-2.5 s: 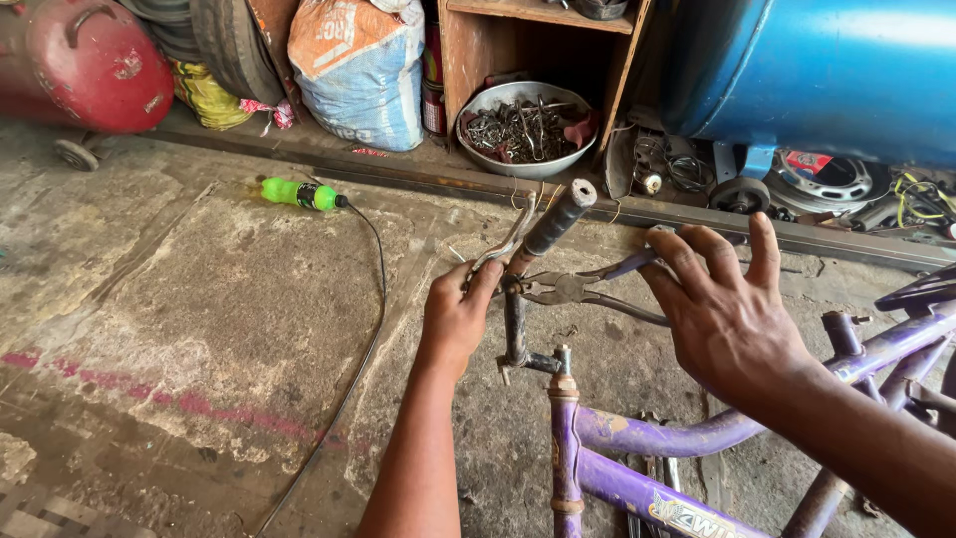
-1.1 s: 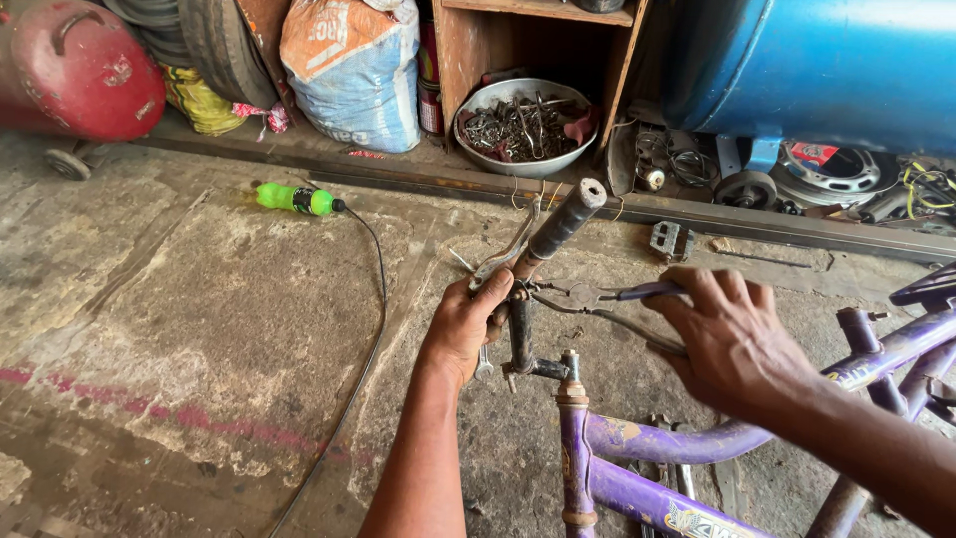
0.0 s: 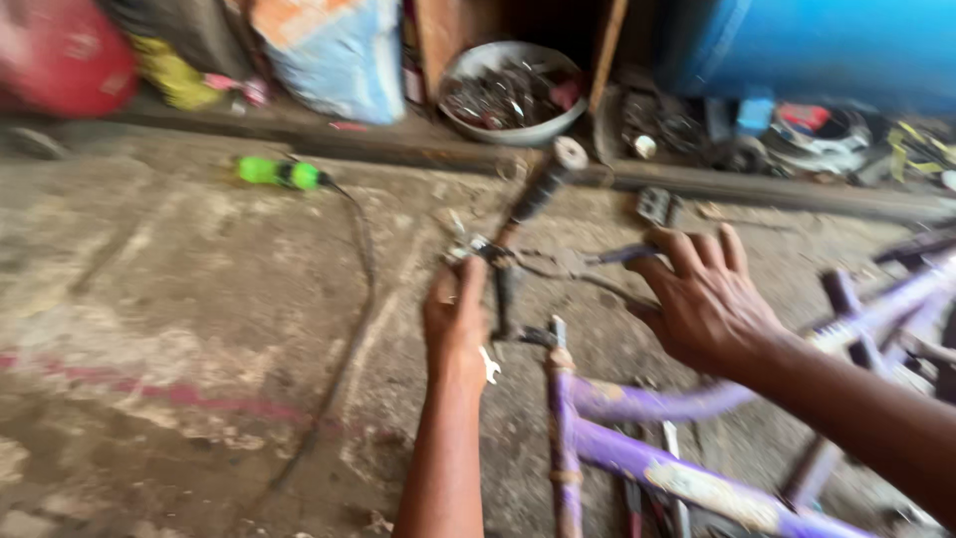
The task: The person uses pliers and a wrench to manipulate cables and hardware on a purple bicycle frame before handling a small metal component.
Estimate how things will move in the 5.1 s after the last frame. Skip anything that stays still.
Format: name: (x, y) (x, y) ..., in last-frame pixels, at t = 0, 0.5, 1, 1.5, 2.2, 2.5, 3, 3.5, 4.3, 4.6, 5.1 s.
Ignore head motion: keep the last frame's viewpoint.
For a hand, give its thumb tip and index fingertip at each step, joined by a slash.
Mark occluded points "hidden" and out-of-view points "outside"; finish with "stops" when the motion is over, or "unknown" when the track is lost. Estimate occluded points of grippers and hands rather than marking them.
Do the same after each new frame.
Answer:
dark-handled combination pliers: (586, 269) (631, 342) (652, 344) stops
red-handled groove-joint pliers: (633, 505) (633, 505) hidden hidden hidden hidden outside hidden (545, 386) (613, 330) (629, 326)
small silver wrench: (485, 356) hidden hidden hidden hidden hidden hidden outside (502, 493) hidden hidden
left hand: (474, 263)/(473, 266) (586, 288)/(585, 306) (552, 285)/(556, 303) (552, 283)/(556, 300) (543, 283)/(548, 299) (574, 311)/(574, 340) (813, 398)/(680, 330) unknown
right hand: (635, 305)/(633, 259) (624, 331)/(637, 322) (579, 475)/(589, 474) (582, 512)/(591, 512) outside outside unknown

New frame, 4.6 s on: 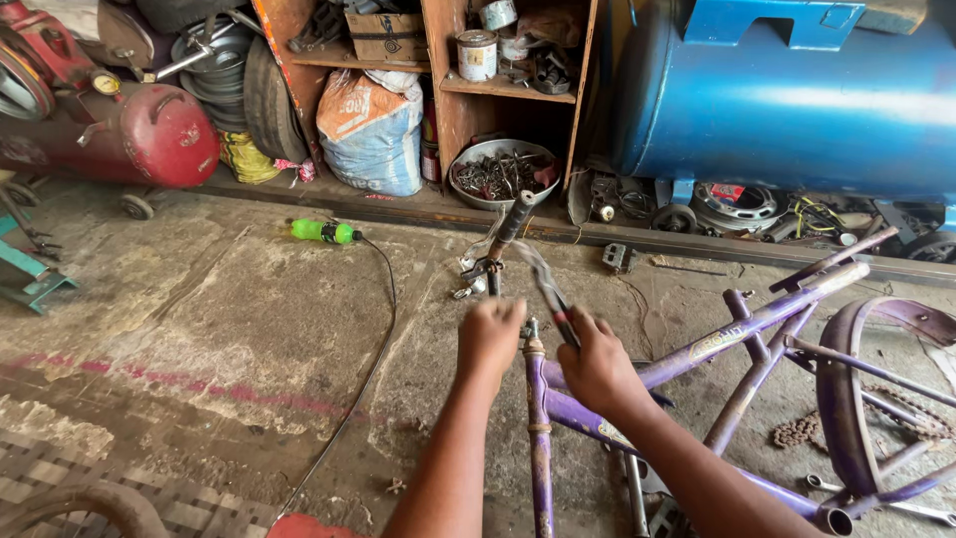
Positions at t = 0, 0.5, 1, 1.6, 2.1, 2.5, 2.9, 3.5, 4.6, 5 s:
red-handled groove-joint pliers: (553, 303) (570, 312) (549, 313) (536, 344) (524, 347) (529, 349) (523, 346) (523, 349) (518, 347) (515, 346)
small silver wrench: hidden hidden hidden hidden (508, 383) (495, 397) (465, 330) (461, 316) (468, 331) (467, 326)
left hand: (523, 306)/(517, 322) (547, 488)/(534, 490) (485, 338)/(485, 375) (506, 318)/(520, 329) (492, 319)/(508, 330) (471, 320)/(483, 340) (427, 301)/(440, 288) (435, 266)/(433, 288) (466, 347)/(462, 321) (467, 337)/(468, 318)
right hand: (567, 352)/(578, 310) (570, 361)/(571, 349) (570, 362)/(565, 328) (531, 380)/(537, 367) (527, 379)/(536, 351) (534, 385)/(552, 409) (535, 386)/(544, 406) (541, 385)/(553, 403) (530, 383)/(543, 403) (528, 384)/(542, 404)

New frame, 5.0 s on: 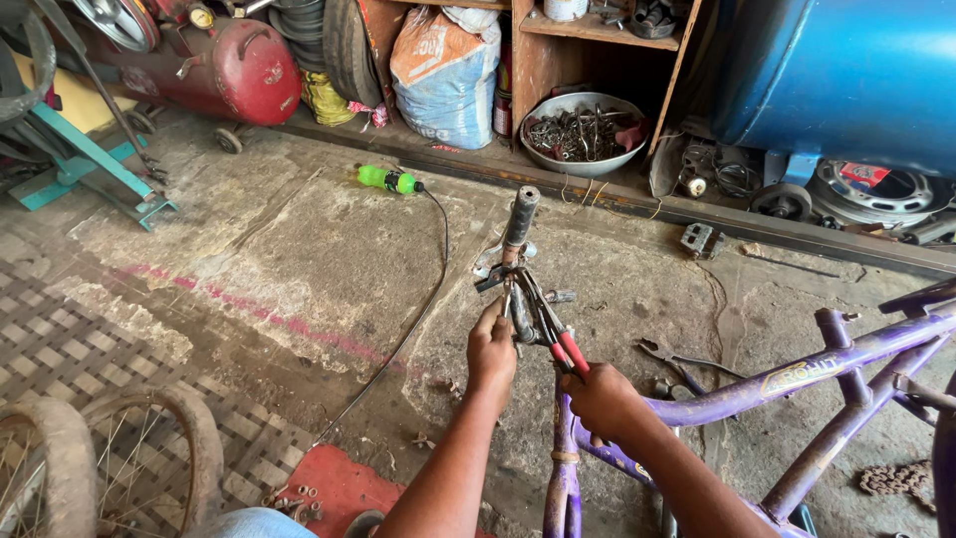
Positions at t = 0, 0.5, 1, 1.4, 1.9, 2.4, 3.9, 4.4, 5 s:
small silver wrench: (505, 305) (510, 300) (499, 275) (490, 253) (470, 271) (494, 301) (484, 258) (455, 281) (488, 305)
left hand: (503, 318)/(508, 297) (502, 303)/(517, 313) (529, 303)/(512, 284) (479, 212)/(473, 216) (452, 260)/(459, 267) (492, 322)/(493, 292) (469, 234)/(478, 251) (443, 274)/(447, 278) (479, 314)/(489, 309)

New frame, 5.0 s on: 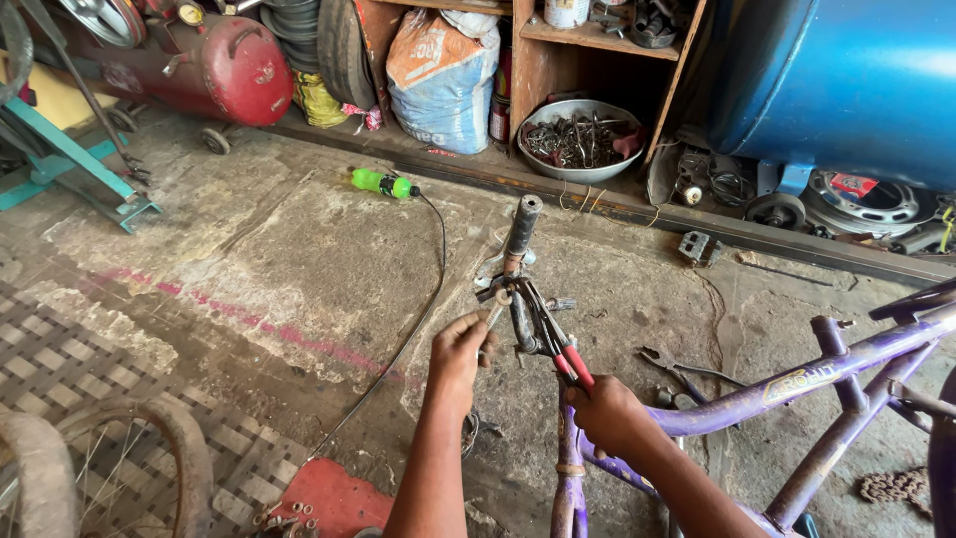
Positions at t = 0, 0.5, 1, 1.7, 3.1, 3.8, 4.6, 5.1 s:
small silver wrench: (491, 315) (488, 301) (507, 319) hidden (497, 306) (503, 315) (489, 281) (480, 259)
left hand: (483, 325)/(493, 320) (491, 306)/(490, 312) (499, 316)/(514, 327) (478, 212)/(475, 219) (490, 321)/(497, 297) (499, 315)/(506, 319) (461, 207)/(464, 221) (491, 249)/(497, 262)

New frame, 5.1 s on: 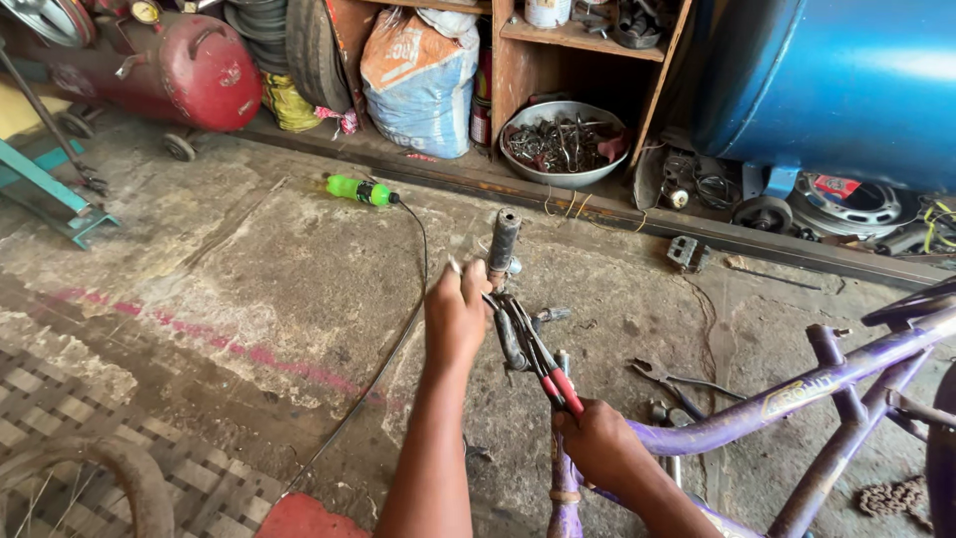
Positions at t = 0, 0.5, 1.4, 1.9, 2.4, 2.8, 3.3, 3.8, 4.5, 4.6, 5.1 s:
small silver wrench: (466, 278) (463, 309) (469, 326) (473, 320) (473, 317) (485, 322) (504, 330) (466, 297) (450, 302) (452, 308) (463, 322)
left hand: (478, 268)/(484, 281) (428, 290)/(449, 306) (457, 343)/(467, 324) (468, 329)/(471, 326) (469, 321)/(462, 324) (470, 331)/(482, 354) (526, 326)/(506, 360) (434, 245)/(445, 272) (443, 289)/(447, 300) (440, 300)/(441, 313) (448, 323)/(445, 316)

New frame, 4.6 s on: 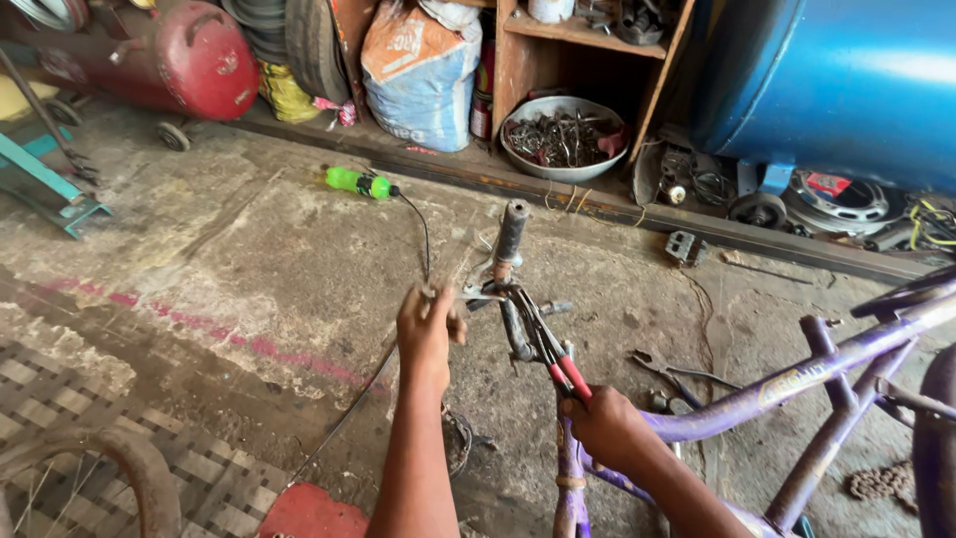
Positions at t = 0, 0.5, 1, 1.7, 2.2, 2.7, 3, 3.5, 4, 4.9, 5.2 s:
red-handled groove-joint pliers: (553, 356) (553, 358) (545, 363) (542, 375) (544, 373) (557, 361) (556, 355) (547, 357) (530, 366) (529, 373) (527, 376)
small silver wrench: (460, 294) (471, 308) (464, 317) (458, 325) (463, 333) (517, 315) (508, 294) (503, 286) (470, 283) (453, 324) (460, 328)
bicycle handlebar with black grip: (502, 278) (502, 278) (491, 289) (482, 300) (482, 303) (516, 278) (519, 272) (513, 273) (497, 281) (488, 293) (485, 295)
left hand: (449, 286)/(449, 300) (457, 310)/(453, 302) (460, 324)/(450, 316) (450, 318)/(440, 339) (465, 338)/(447, 341) (526, 322)/(540, 352) (527, 317)/(520, 296) (552, 303)/(524, 312) (468, 243)/(441, 261) (430, 308)/(437, 352) (462, 329)/(434, 327)
right hand: (564, 403)/(584, 430) (565, 404)/(580, 426) (561, 409)/(574, 419) (550, 427)/(569, 447) (556, 422)/(572, 444) (556, 413)/(561, 437) (556, 409)/(566, 437) (555, 408)/(564, 430) (541, 414)/(554, 436) (540, 421)/(553, 441) (536, 424)/(546, 433)

